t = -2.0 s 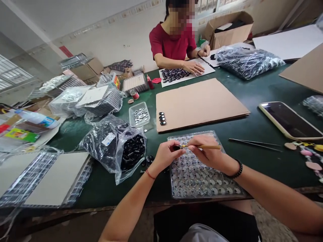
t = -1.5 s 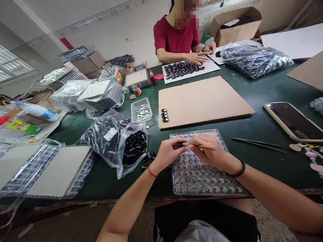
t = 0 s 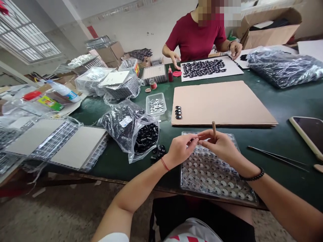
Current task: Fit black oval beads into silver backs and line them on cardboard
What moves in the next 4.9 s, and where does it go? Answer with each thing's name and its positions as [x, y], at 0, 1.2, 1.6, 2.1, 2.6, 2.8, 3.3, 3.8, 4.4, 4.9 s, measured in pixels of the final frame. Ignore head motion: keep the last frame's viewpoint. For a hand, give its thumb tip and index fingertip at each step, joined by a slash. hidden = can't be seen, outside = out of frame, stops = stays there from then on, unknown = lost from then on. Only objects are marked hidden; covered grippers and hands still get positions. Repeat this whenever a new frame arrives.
wooden applicator stick: [214, 131] [217, 107] [182, 93] [178, 99] [178, 101] [178, 99] [192, 94] [217, 127] [214, 144] [222, 143]
black oval bead: [197, 139] [195, 119] [178, 101] [176, 104] stops
black oval bead: hidden [171, 133] [165, 135] [165, 140] [166, 140] [166, 140] [163, 138] [189, 136] [192, 141] [188, 138]
left hand: [198, 139]/[201, 139] [176, 132]/[176, 133] [167, 130]/[169, 130] [170, 132]/[173, 131] [170, 133]/[174, 132] [170, 133]/[174, 131] [168, 130]/[169, 131] [198, 126]/[199, 127] [202, 140]/[204, 141] [198, 136]/[196, 140]
right hand: [198, 141]/[197, 136] [198, 118]/[200, 117] [180, 101]/[180, 100] [178, 104]/[178, 104] [177, 105]/[176, 105] [178, 102]/[178, 103] [189, 96]/[187, 100] [213, 126]/[212, 131] [206, 145]/[203, 144] [210, 142]/[210, 144]

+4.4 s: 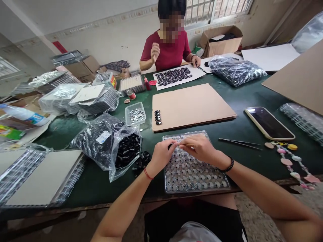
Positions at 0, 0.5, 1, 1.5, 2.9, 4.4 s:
wooden applicator stick: [188, 145] [193, 143] [197, 133] [208, 124] [197, 136] [181, 116]
black oval bead: [170, 146] [166, 143] [167, 142] hidden [173, 149] [172, 125]
left hand: [179, 143]/[181, 144] [174, 140]/[174, 144] [177, 140]/[178, 136] [140, 115]/[142, 119] [184, 150]/[186, 146] [145, 128]/[147, 128]
right hand: [181, 147]/[180, 147] [183, 145]/[185, 146] [189, 133]/[188, 137] [201, 123]/[197, 128] [189, 138]/[189, 146] [173, 125]/[173, 122]

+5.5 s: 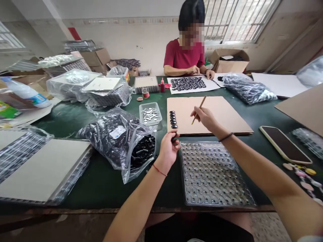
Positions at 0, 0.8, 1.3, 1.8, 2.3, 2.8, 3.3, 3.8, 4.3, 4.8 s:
wooden applicator stick: [198, 110] [220, 147] [229, 149] [234, 138] [236, 150] [234, 160] [231, 150] [238, 144] [234, 141] [231, 150]
black oval bead: [175, 138] [193, 149] [196, 150] [200, 154] [197, 152] [194, 149] [191, 147] [196, 151] stops
left hand: [178, 134]/[177, 131] [205, 147]/[201, 145] [207, 151]/[206, 150] [208, 147]/[207, 150] [211, 151]/[208, 154] [208, 148]/[204, 158] [202, 145]/[201, 150] [211, 152]/[208, 148] [188, 132]/[185, 137] [209, 154]/[205, 150]
right hand: [195, 106]/[191, 116] [215, 147]/[211, 150] [220, 149]/[215, 152] [233, 134]/[223, 144] [226, 149]/[220, 154] [221, 158]/[216, 159] [221, 149]/[217, 152] [228, 143]/[220, 147] [226, 139]/[219, 144] [220, 150]/[216, 153]

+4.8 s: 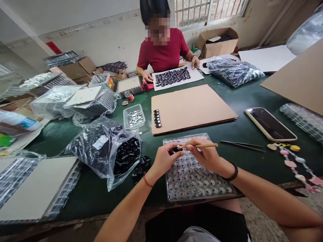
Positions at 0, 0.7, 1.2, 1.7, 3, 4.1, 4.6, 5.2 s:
wooden applicator stick: [199, 146] [196, 149] [195, 146] [186, 137] [155, 103] [183, 122] [192, 138] [192, 146]
black oval bead: [175, 149] [176, 148] [172, 148] [174, 148] [156, 110] stops
black oval bead: hidden hidden hidden hidden [160, 140] [158, 135] [167, 147] [170, 149]
left hand: [184, 152]/[182, 147] [182, 150]/[183, 145] [178, 147]/[181, 145] [179, 146]/[183, 144] [161, 143]/[162, 134] [165, 134]/[162, 134] [177, 143]/[174, 149] [181, 147]/[181, 142]
right hand: [189, 147]/[186, 151] [185, 151]/[185, 153] [185, 148]/[183, 151] [180, 146]/[180, 143] [156, 109]/[157, 109] [177, 127]/[179, 133] [184, 142]/[186, 144] [185, 149]/[183, 148]

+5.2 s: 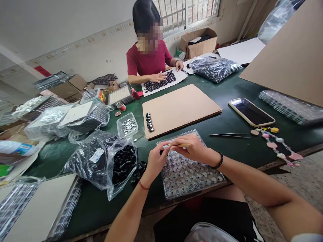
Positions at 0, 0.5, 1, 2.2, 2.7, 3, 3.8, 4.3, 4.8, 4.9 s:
wooden applicator stick: [180, 145] [179, 148] [181, 146] [189, 131] [187, 143] [183, 147] [183, 147] [179, 150] [176, 134] [177, 132]
left hand: [171, 147]/[171, 143] [167, 147]/[169, 149] [165, 145]/[167, 147] [132, 131]/[129, 129] [172, 151]/[172, 151] [174, 153]/[172, 146] [173, 153]/[172, 146] [172, 151]/[171, 146] stops
right hand: [173, 149]/[172, 148] [173, 151]/[172, 150] [174, 148]/[172, 148] [184, 131]/[180, 134] [179, 145]/[177, 146] [176, 149]/[173, 151] [176, 150]/[174, 151] [173, 152]/[173, 154] [169, 141]/[172, 142] [169, 142]/[170, 144]

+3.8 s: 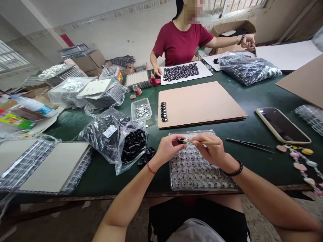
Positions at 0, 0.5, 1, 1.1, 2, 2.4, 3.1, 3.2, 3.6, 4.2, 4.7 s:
wooden applicator stick: [203, 143] [198, 144] [197, 128] [198, 126] [196, 127] [199, 124] [164, 92] [163, 95] [164, 95] [191, 124] [191, 135]
black oval bead: [181, 141] [180, 141] [186, 140] [186, 140] [187, 137] [186, 133] [160, 101] [161, 103] [159, 103] [163, 99] [163, 99]
left hand: [188, 146]/[187, 140] [188, 144]/[186, 140] [189, 142]/[187, 138] [189, 142]/[187, 138] [184, 144]/[185, 142] [178, 136]/[178, 136] [182, 147]/[184, 147] [182, 147]/[183, 147] [181, 145]/[184, 146] [169, 129]/[169, 127] [179, 134]/[179, 138]
right hand: [194, 143]/[191, 145] [191, 145]/[189, 147] [189, 133]/[189, 135] [189, 134]/[186, 136] [187, 139]/[186, 136] [189, 135]/[187, 133] [163, 101]/[162, 100] [163, 102]/[163, 101] [162, 99]/[162, 100] [185, 126]/[184, 130] [184, 138]/[180, 138]

